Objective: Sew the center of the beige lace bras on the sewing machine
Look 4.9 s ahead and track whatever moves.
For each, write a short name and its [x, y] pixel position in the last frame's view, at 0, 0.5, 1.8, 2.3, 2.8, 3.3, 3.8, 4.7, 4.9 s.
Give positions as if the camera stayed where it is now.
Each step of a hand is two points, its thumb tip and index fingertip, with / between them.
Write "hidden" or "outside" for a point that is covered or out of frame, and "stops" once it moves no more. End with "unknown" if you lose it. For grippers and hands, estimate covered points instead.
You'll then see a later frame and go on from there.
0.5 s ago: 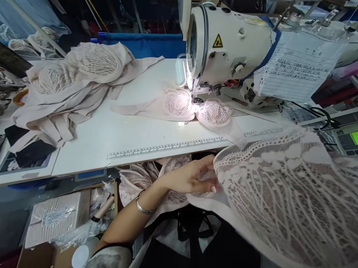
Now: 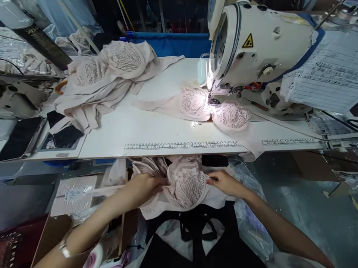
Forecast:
beige lace bra: [211, 110] [210, 106] [206, 108] [206, 106] [208, 107] [207, 107] [205, 107] [201, 106] [199, 106]
black thread snips: [257, 105] hidden [221, 114] [218, 115] [220, 107] [220, 114] stops
right hand: [204, 179]/[209, 187] [227, 123]/[221, 123] [224, 113]/[210, 109] [224, 114]/[211, 109] [216, 111]/[217, 112] [223, 113]/[210, 109] [224, 114]/[211, 111] [216, 111]/[211, 113] [217, 110]/[209, 112]

